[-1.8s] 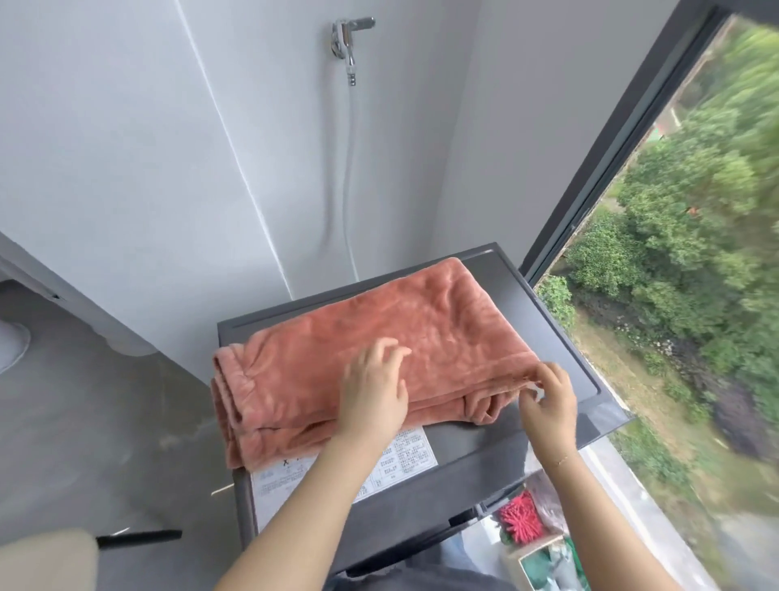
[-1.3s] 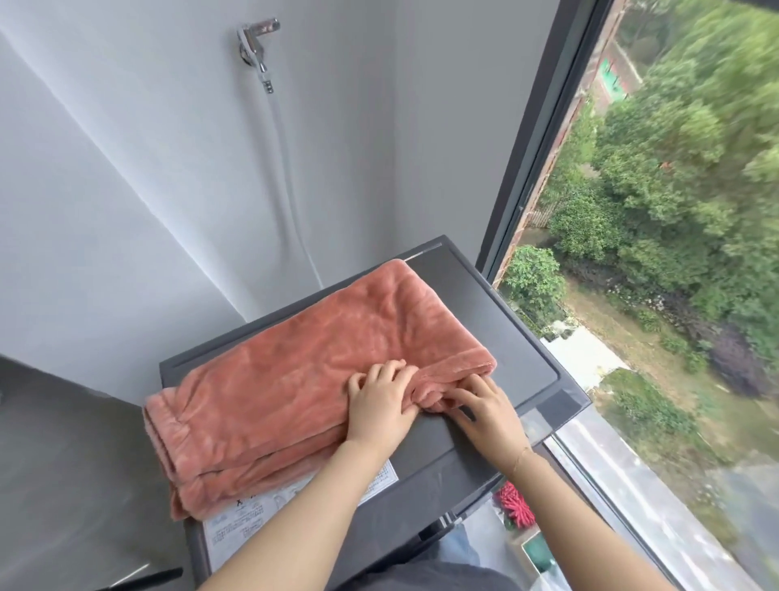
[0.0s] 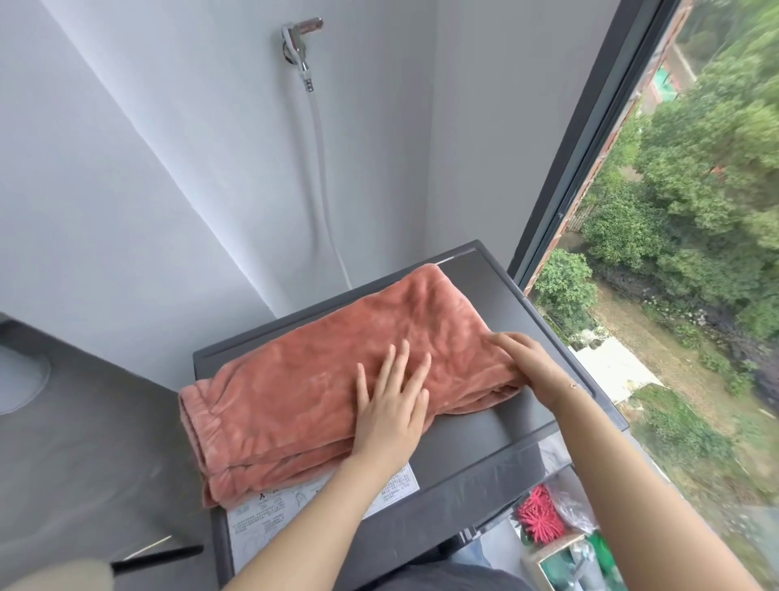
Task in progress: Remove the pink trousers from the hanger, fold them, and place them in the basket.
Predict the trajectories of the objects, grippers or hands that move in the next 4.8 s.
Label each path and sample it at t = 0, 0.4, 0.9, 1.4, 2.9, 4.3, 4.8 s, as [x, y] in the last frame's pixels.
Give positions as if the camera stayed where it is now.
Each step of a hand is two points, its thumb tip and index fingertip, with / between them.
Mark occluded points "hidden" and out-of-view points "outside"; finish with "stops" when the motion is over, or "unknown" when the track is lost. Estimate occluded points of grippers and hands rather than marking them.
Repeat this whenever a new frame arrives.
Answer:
pink fleece trousers: [353, 380] [347, 378] [280, 399] [237, 417] [309, 408] outside outside
left hand: [425, 388]/[428, 354] [413, 395]/[424, 366] [222, 393]/[254, 391] [206, 400]/[195, 386] [239, 412]/[251, 410] [375, 533]/[397, 500] outside
right hand: [484, 332]/[484, 342] [451, 338]/[450, 364] [268, 388]/[283, 348] [302, 403]/[263, 392] [374, 437]/[367, 458] outside outside

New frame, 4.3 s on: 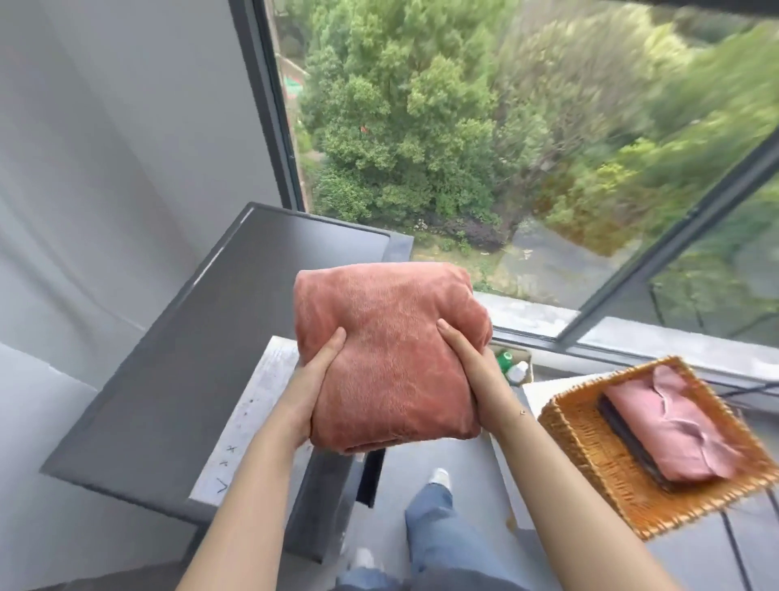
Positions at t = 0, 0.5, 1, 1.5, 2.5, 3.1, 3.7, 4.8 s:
pink fleece trousers: [389, 356] [657, 419] [702, 436] [625, 456] [627, 456] [639, 461] [624, 457] [631, 465]
pink pajama top with white piping: [672, 424] [672, 424] [672, 424] [672, 424] [672, 424] [693, 428] [688, 435] [688, 435]
left hand: [347, 328]/[346, 335] [621, 376]/[585, 375] [670, 436]/[653, 444] [608, 459]/[598, 459] [671, 498]/[643, 435] [682, 506]/[632, 447] [675, 498]/[622, 437] [610, 493]/[609, 430]
right hand: [436, 322]/[441, 317] [727, 411]/[715, 405] [740, 414]/[726, 404] [647, 441]/[637, 443] [670, 458]/[656, 474] [690, 424]/[682, 422] [642, 439]/[634, 436] [660, 491]/[673, 461]

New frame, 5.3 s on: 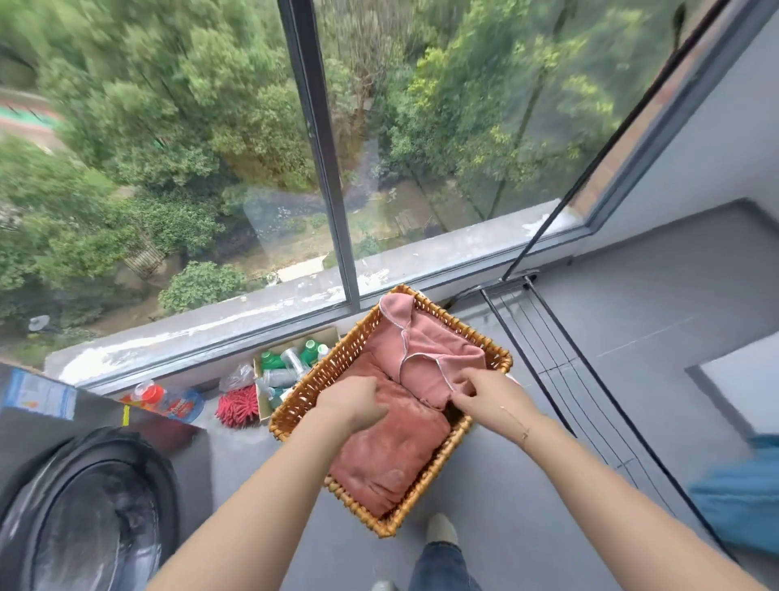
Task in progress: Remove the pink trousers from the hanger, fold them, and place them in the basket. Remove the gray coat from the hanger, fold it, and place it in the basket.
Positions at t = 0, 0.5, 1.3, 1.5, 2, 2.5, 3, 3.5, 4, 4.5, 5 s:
left hand: [386, 404]/[377, 390] [592, 349]/[565, 330] unknown
right hand: [453, 391]/[452, 389] [759, 378]/[723, 367] unknown

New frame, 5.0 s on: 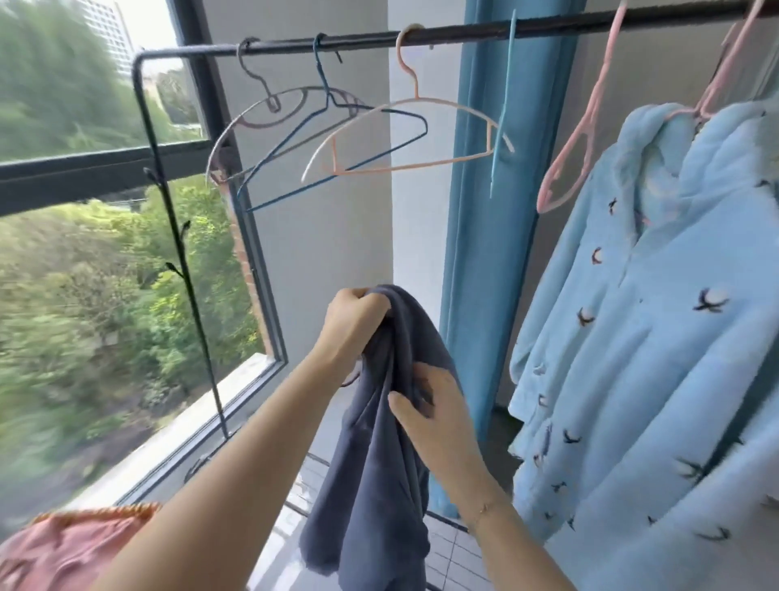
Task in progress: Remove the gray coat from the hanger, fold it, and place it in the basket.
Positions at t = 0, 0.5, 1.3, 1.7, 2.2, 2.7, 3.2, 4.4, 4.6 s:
gray zip-up hooded coat: [380, 451] [243, 511] hidden hidden hidden hidden hidden hidden hidden
left hand: [381, 307]/[394, 307] [165, 340]/[174, 330] unknown
right hand: [389, 393]/[396, 379] [257, 399]/[244, 427] unknown

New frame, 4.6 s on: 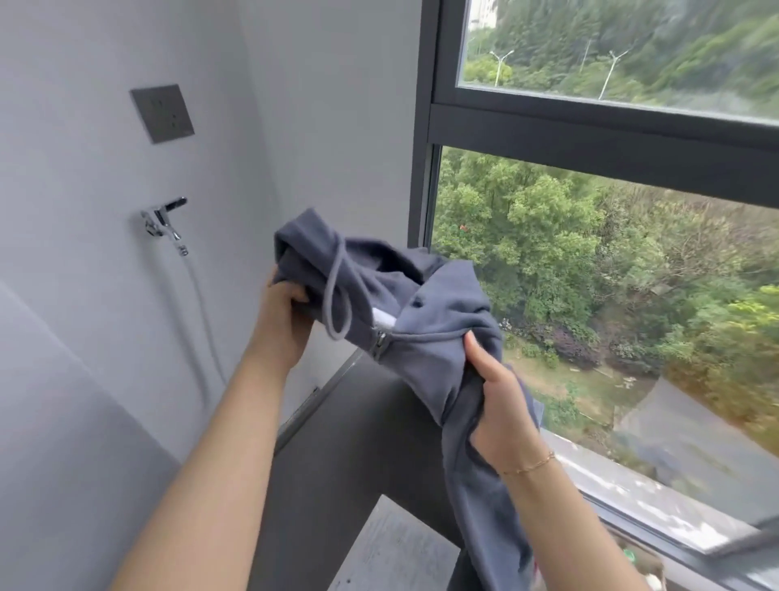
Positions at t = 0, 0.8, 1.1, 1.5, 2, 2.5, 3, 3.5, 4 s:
gray zip-up hooded coat: [426, 341] [395, 472] [388, 480] [354, 521] [360, 531] [372, 495] [417, 460] [398, 498] [406, 500]
left hand: [308, 294]/[324, 268] [329, 537]/[298, 508] [230, 558]/[236, 552] outside [332, 580]/[345, 546] [456, 509]/[451, 474] [476, 480]/[487, 483] outside outside
right hand: [461, 331]/[436, 331] [418, 587]/[382, 569] outside outside [460, 577]/[431, 566] [513, 422]/[508, 435] [534, 363]/[537, 354] [491, 417]/[493, 429] [516, 406]/[516, 414]

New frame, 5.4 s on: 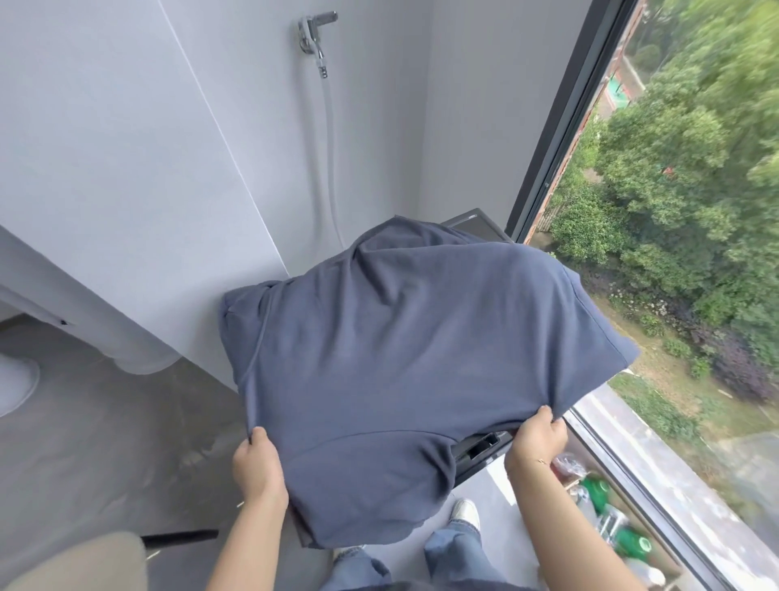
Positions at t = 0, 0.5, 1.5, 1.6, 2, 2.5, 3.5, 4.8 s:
gray zip-up hooded coat: [408, 353] [398, 323] [378, 328] [371, 335] [378, 337] [379, 341] [388, 330] [391, 316]
left hand: [263, 428]/[275, 442] [272, 332]/[276, 330] [256, 362]/[254, 370] [239, 373]/[236, 381] [262, 395]/[288, 366] [260, 381]/[269, 383] [284, 345]/[284, 360] [254, 381]/[251, 399]
right hand: [542, 405]/[530, 405] [562, 307]/[546, 329] [426, 377]/[427, 397] [415, 386]/[417, 402] [495, 353]/[488, 361] [584, 328]/[595, 343] [530, 330]/[525, 322] [398, 387]/[389, 394]

